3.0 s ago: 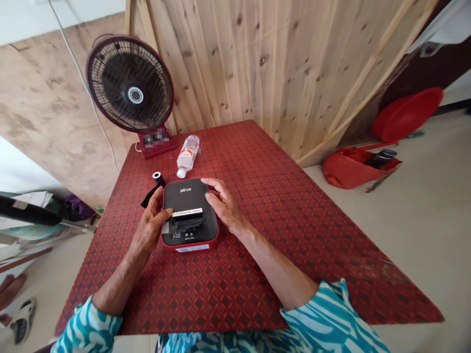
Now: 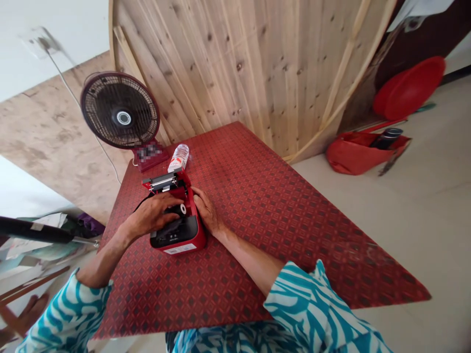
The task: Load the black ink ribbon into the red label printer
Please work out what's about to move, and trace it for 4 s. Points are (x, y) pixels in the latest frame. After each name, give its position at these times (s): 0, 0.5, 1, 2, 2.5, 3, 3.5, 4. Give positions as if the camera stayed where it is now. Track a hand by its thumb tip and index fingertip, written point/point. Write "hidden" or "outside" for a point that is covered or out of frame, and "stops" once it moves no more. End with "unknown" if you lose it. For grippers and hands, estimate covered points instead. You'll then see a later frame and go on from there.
black ink ribbon roll: (173, 214) (126, 201) (134, 195) (147, 185) stops
black ink ribbon roll: (143, 202) (143, 202) (143, 202) (145, 201) (123, 219) (148, 215) (170, 217) (175, 214)
left hand: (178, 216)/(185, 207) (127, 196)/(123, 187) unknown

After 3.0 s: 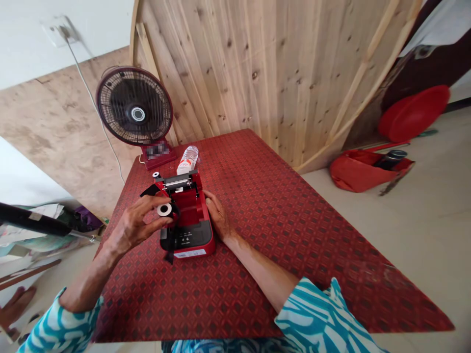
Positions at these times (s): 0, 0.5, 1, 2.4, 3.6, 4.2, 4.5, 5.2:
black ink ribbon roll: (168, 215) (185, 218) (188, 216) (190, 217) (184, 227) (185, 231) stops
left hand: (171, 219)/(172, 199) (187, 219)/(189, 206) (192, 212)/(195, 203) (186, 226)/(194, 223) (179, 252)/(193, 247) (159, 219)/(158, 204) (169, 213)/(165, 196) (164, 227)/(166, 203)

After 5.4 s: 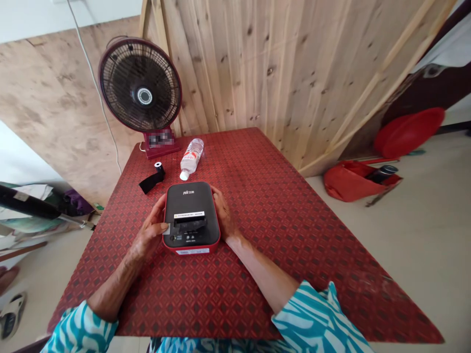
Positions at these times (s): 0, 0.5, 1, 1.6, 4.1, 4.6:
black ink ribbon roll: (158, 173) (158, 173) (158, 173) (158, 173) (156, 167) (139, 209)
black ink ribbon roll: (190, 227) (190, 227) (190, 227) (187, 215) (143, 182) (143, 182)
left hand: (168, 224)/(169, 196) (169, 225)/(169, 198) (168, 216)/(171, 199) (191, 214)/(200, 207) (156, 164)/(150, 161) (148, 195)/(152, 191)

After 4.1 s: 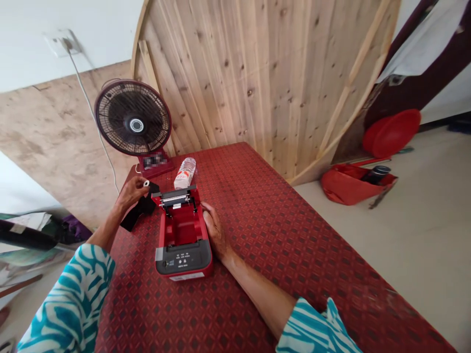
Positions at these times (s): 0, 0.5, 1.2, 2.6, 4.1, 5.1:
black ink ribbon roll: (150, 189) (130, 237) (182, 235) (184, 240) (180, 259) (179, 257)
left hand: (149, 187)/(144, 183) (139, 221)/(144, 216) (184, 234)/(189, 214) (178, 255)/(182, 244) (177, 282)/(183, 271) (166, 229)/(161, 209)
right hand: (205, 212)/(199, 203) (205, 211)/(199, 203) (204, 211)/(198, 202) (205, 211)/(199, 203) (201, 209)/(198, 213) (202, 215)/(197, 207)

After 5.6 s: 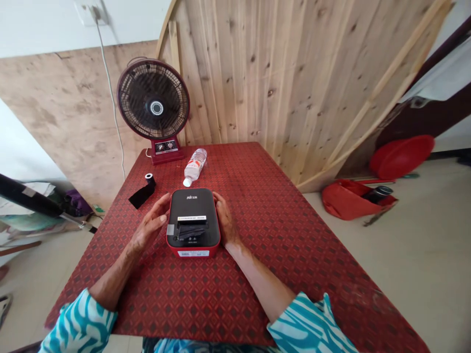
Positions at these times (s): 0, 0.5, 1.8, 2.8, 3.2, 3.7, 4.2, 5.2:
black ink ribbon roll: (192, 231) (192, 231) (192, 231) (195, 217) (194, 223) (193, 222) (199, 217) (115, 193)
left hand: (166, 216)/(170, 195) (170, 227)/(172, 196) (170, 228)/(175, 202) (191, 204)/(196, 200) (197, 206)/(201, 204) (191, 216)/(199, 211) (191, 215)/(200, 208) (115, 191)/(108, 180)

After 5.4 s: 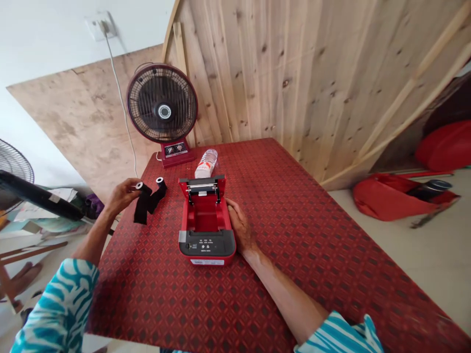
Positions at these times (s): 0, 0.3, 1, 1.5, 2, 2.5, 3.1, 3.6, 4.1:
black ink ribbon roll: (143, 194) (148, 191) (160, 213) stops
black ink ribbon roll: (160, 188) (160, 188) (160, 188) (162, 188) (164, 203) (205, 221) (212, 225) (212, 233) (206, 235)
left hand: (144, 192)/(141, 182) (149, 187)/(145, 181) (156, 207)/(158, 198) (166, 188)/(165, 183) (161, 209)/(161, 196) (205, 224)/(210, 215) (202, 230)/(204, 222) (202, 253)/(207, 252) (200, 262)/(207, 258)
right hand: (229, 206)/(221, 199) (229, 206)/(222, 199) (229, 206)/(221, 199) (229, 205)/(221, 198) (229, 205)/(220, 198) (228, 205)/(219, 197) (229, 204)/(220, 197) (229, 205)/(220, 198) (229, 184)/(216, 179)

